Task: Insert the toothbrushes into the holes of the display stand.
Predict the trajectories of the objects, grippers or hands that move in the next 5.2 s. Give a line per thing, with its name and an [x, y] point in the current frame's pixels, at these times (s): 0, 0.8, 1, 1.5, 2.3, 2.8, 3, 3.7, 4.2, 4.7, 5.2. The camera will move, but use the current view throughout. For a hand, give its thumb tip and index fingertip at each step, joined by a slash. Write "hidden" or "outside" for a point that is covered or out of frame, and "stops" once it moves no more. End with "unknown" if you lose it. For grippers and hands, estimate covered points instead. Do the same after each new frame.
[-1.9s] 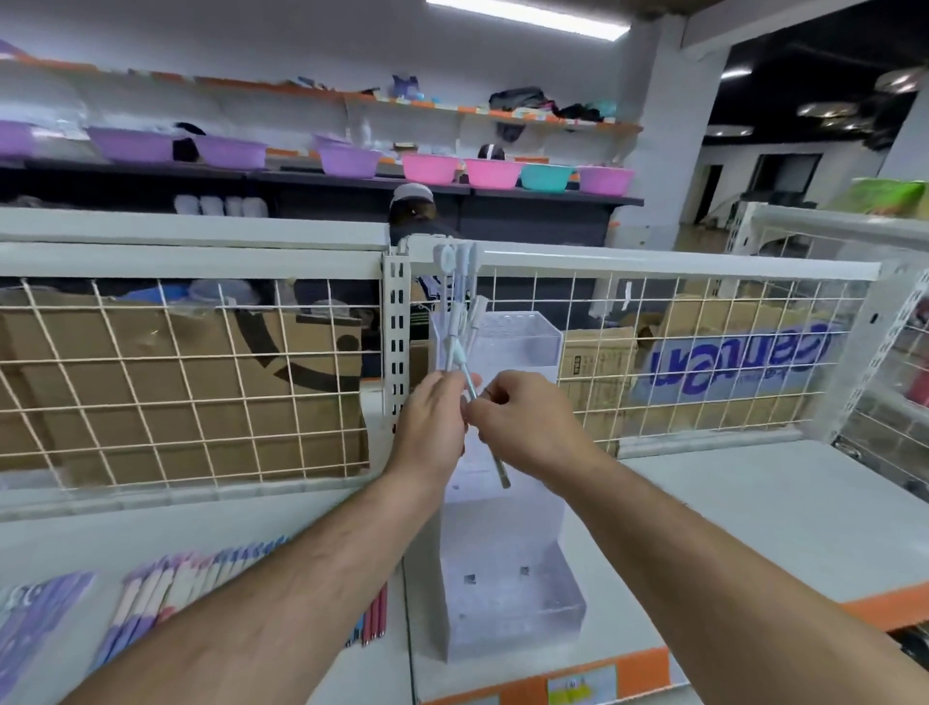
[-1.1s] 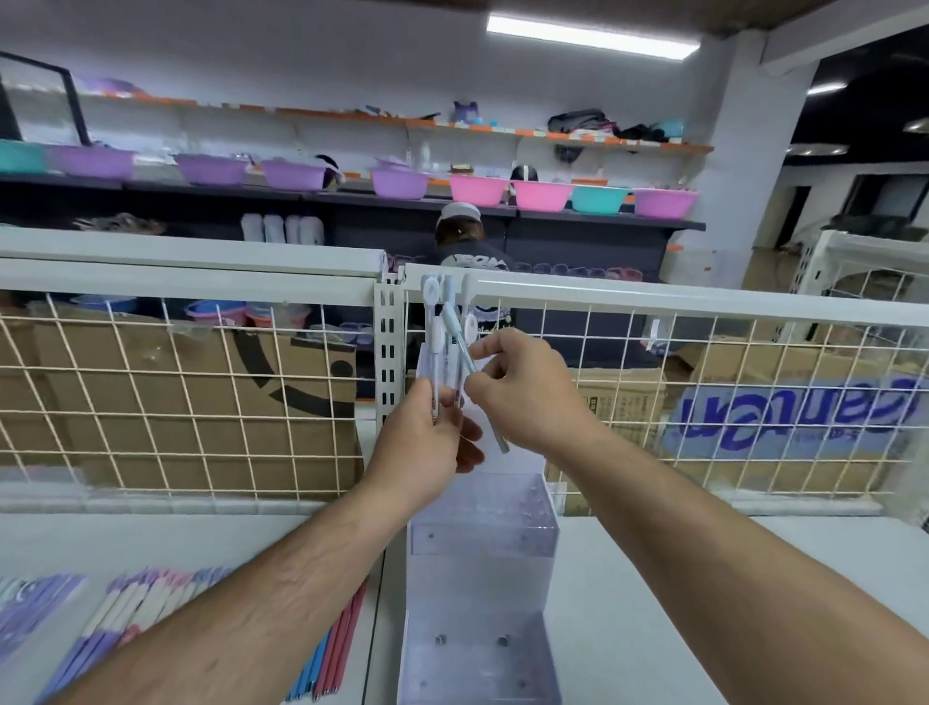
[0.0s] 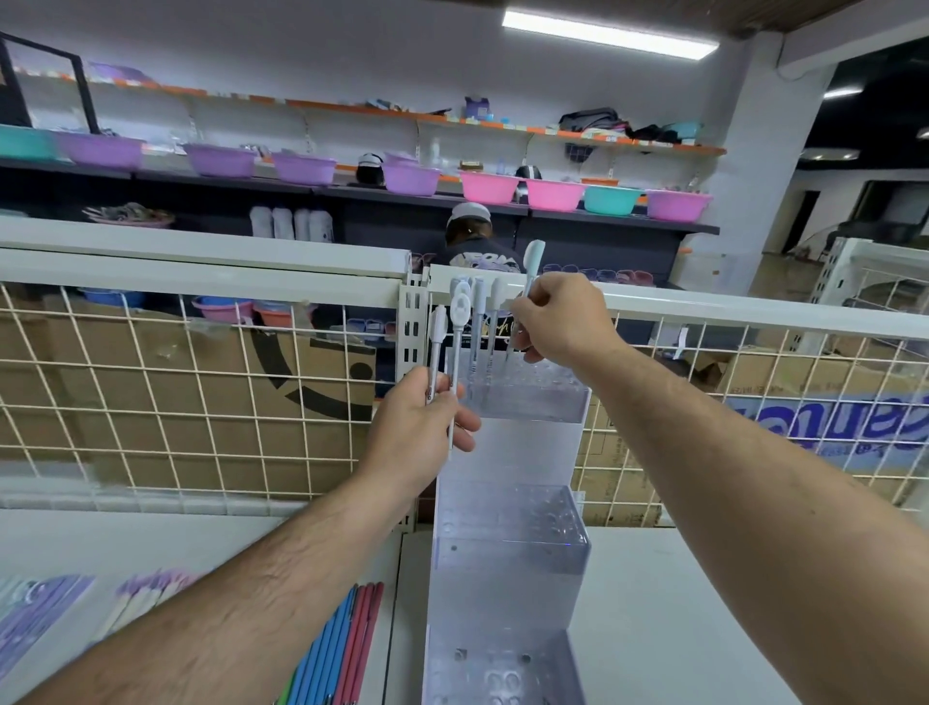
mint-headed toothbrush: [521, 305] [511, 331] hidden hidden hidden hidden hidden hidden hidden hidden hidden
white toothbrush: [454, 371] [474, 375] [489, 360] [514, 307] [490, 346] hidden hidden hidden hidden hidden hidden
white toothbrush: [433, 374] [453, 363] [459, 360] [449, 355] [454, 377] [491, 351] [493, 315] [464, 342] [466, 351] hidden hidden
left hand: [445, 388]/[461, 392] [461, 391]/[480, 395] [466, 382]/[487, 390] [443, 388]/[468, 399] [462, 390]/[468, 379] [491, 390]/[489, 383] [443, 396]/[440, 363] [423, 409]/[417, 367] [442, 431]/[438, 390] [389, 524]/[388, 470] [179, 690]/[190, 611]
right hand: [518, 299]/[520, 318] [477, 370]/[490, 384] [488, 358]/[501, 373] [515, 300]/[518, 315] [488, 352]/[503, 369] [484, 359]/[497, 368] [493, 310]/[502, 317] [460, 346]/[470, 357] [469, 397]/[482, 390] [427, 520]/[443, 479] [210, 683]/[247, 614]

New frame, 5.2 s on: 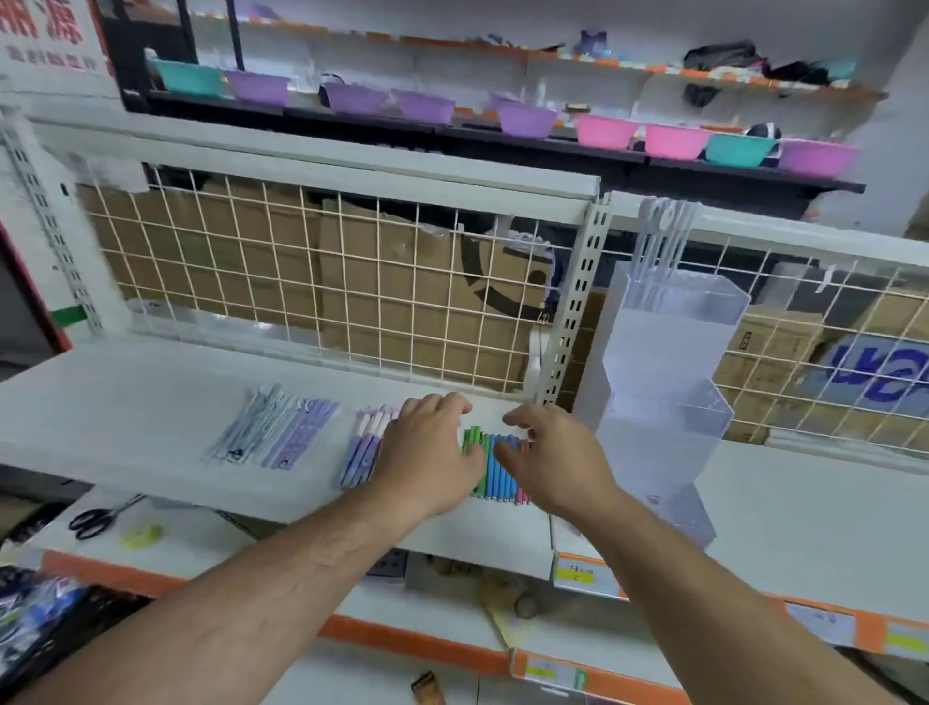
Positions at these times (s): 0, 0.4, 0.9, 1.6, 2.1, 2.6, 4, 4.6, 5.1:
pinkish white toothbrush: hidden hidden hidden [235, 407] [222, 397] [256, 378] [686, 359] [737, 223] [699, 233]
pale blue toothbrush: hidden hidden hidden [240, 414] [227, 403] [265, 388] [655, 364] [654, 299] [652, 295]
pale blue toothbrush: hidden hidden hidden [236, 416] [222, 405] [261, 392] [658, 388] [661, 321] [657, 316]
left hand: [475, 438]/[470, 401] [299, 447]/[302, 424] [243, 420]/[231, 419] [235, 418]/[222, 423] [219, 405]/[210, 422] [263, 399]/[253, 419] [670, 378]/[663, 397] [659, 315]/[667, 323] [654, 311]/[661, 320]
right hand: [495, 436]/[504, 409] [322, 449]/[330, 433] [265, 427]/[275, 425] [264, 419]/[274, 408] [263, 423]/[272, 415] [275, 392]/[270, 398] [686, 369]/[679, 365] [733, 233]/[729, 237] [699, 237]/[697, 244]

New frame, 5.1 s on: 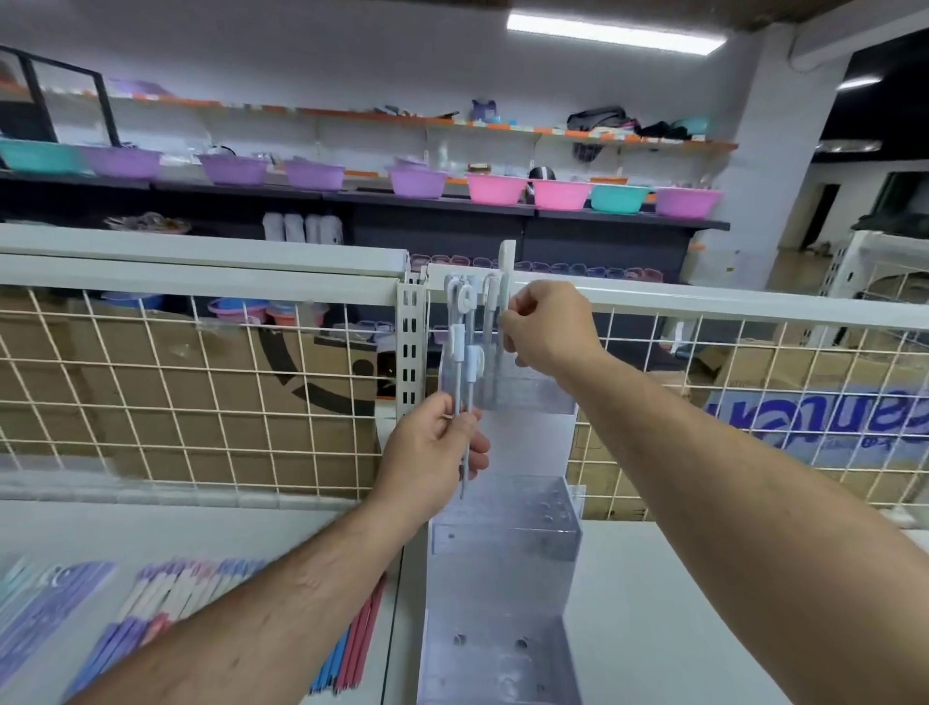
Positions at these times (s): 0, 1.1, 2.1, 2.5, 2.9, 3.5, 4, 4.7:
pinkish white toothbrush: [501, 313] [500, 335] hidden hidden hidden hidden hidden hidden
pale blue toothbrush: [457, 392] [474, 399] [477, 343] [476, 345] hidden hidden hidden hidden
pale blue toothbrush: [469, 419] [484, 429] [438, 395] [443, 389] [470, 366] [499, 313] [490, 341] hidden
left hand: [464, 412]/[474, 423] [480, 418]/[493, 431] [435, 413]/[460, 414] [443, 412]/[463, 416] [472, 410]/[488, 409] [475, 488]/[468, 474] [477, 491]/[471, 475] [462, 504]/[457, 477]
right hand: [512, 313]/[509, 323] [483, 407]/[493, 420] [472, 327]/[478, 340] [482, 339]/[494, 357] [475, 374]/[483, 380] [507, 301]/[504, 309] [498, 343]/[499, 358] [486, 458]/[500, 427]

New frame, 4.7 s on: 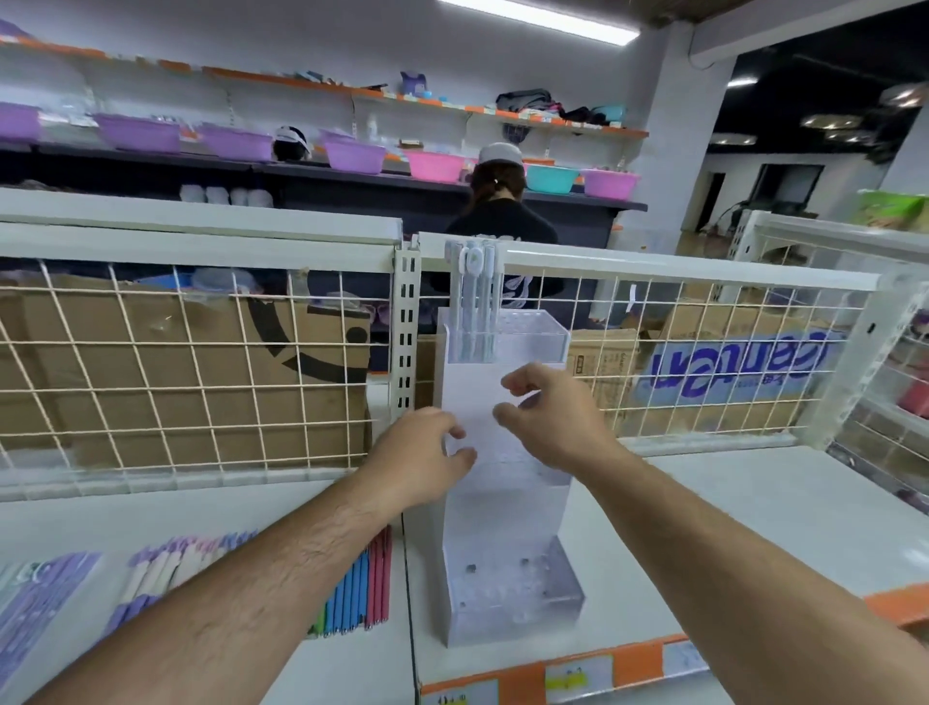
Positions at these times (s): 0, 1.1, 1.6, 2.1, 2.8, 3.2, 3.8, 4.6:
gray-blue toothbrush: hidden hidden hidden outside outside outside [255, 520] [497, 420]
pale mint toothbrush: hidden hidden hidden outside outside outside [244, 523] [492, 429]
pale green toothbrush: hidden hidden hidden outside outside outside [260, 525] [500, 434]
left hand: [475, 445]/[465, 425] [145, 652]/[163, 594] outside outside outside outside [231, 564]/[239, 587] [473, 469]/[517, 447]
right hand: [497, 401]/[503, 376] [185, 618]/[204, 566] outside outside outside outside [244, 534]/[248, 565] [502, 431]/[496, 460]

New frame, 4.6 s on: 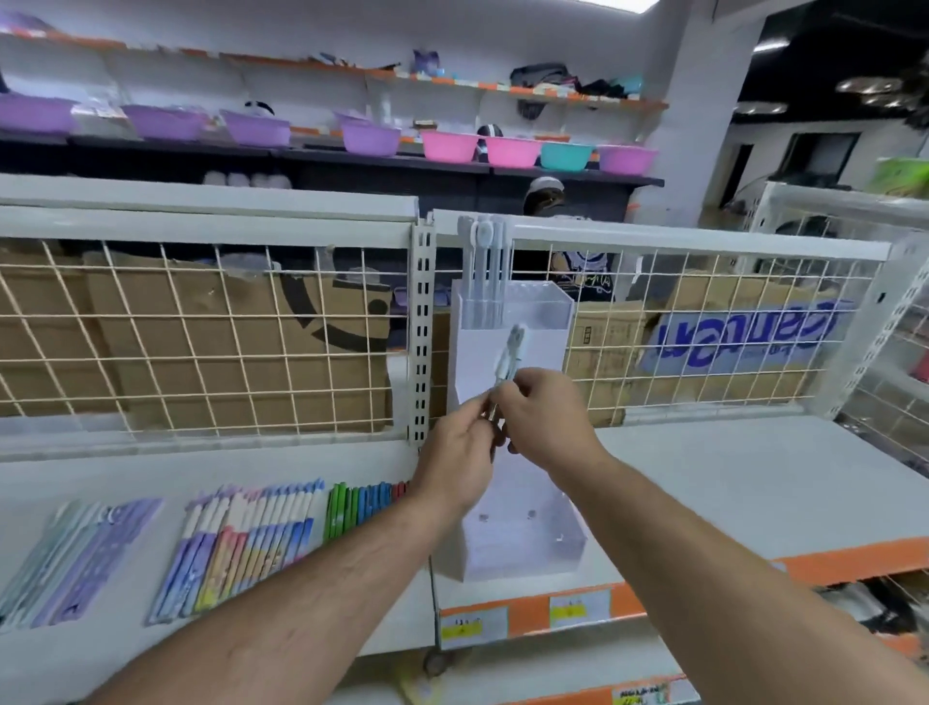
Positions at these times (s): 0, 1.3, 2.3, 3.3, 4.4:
gray-blue toothbrush: [504, 381] [504, 270] [504, 279] stops
pale mint toothbrush: [499, 388] [491, 333] [551, 245] [516, 273] [516, 275]
pale green toothbrush: [507, 392] [484, 352] [492, 352] [492, 353] [547, 238]
left hand: [483, 423]/[522, 404] [488, 364]/[499, 364] [495, 363]/[512, 359] [493, 375]/[510, 357] [522, 405]/[519, 383]
right hand: [508, 390]/[503, 415] [509, 262]/[515, 272] [552, 242]/[554, 248] [517, 268]/[518, 275] [553, 224]/[553, 229]

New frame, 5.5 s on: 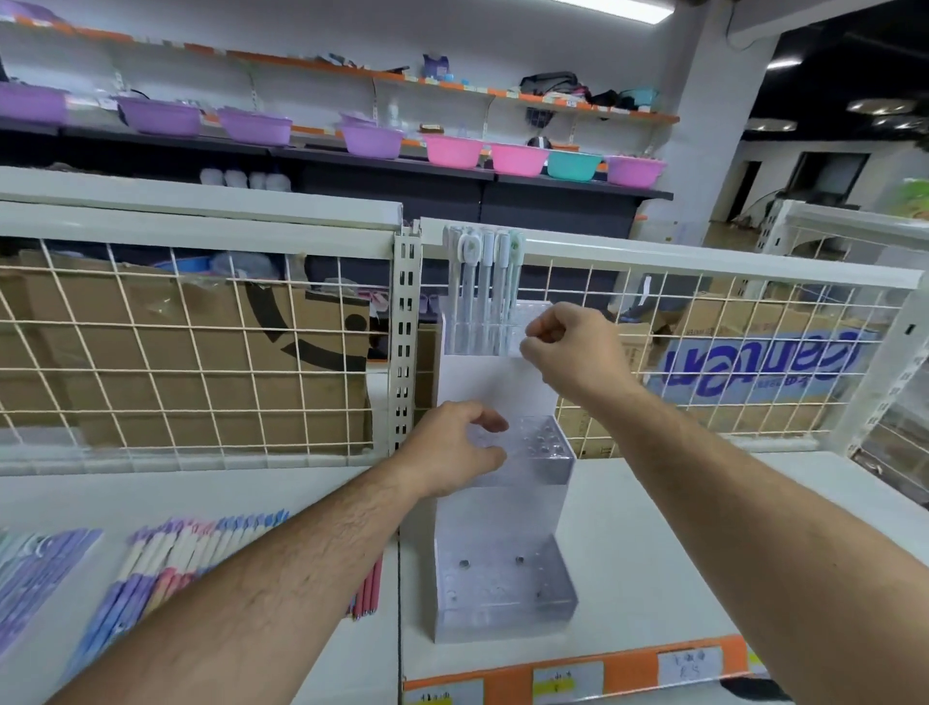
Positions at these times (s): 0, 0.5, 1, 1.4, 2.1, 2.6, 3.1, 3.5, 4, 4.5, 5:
bunch of pale green toothbrushes: hidden outside outside outside outside outside outside [45, 524] [256, 553] [428, 523] [468, 430]
left hand: [505, 450]/[507, 423] [460, 485]/[470, 449] [316, 571]/[329, 520] [72, 615]/[99, 562] outside outside outside [32, 549]/[32, 566] [227, 578]/[251, 585] [427, 531]/[441, 543] [472, 432]/[474, 446]
right hand: [528, 341]/[528, 338] [492, 436]/[498, 411] [350, 540]/[363, 491] [114, 589]/[142, 542] outside/[6, 583] outside outside [9, 529]/[35, 548] [256, 550]/[251, 580] [434, 519]/[446, 538] [468, 428]/[483, 427]

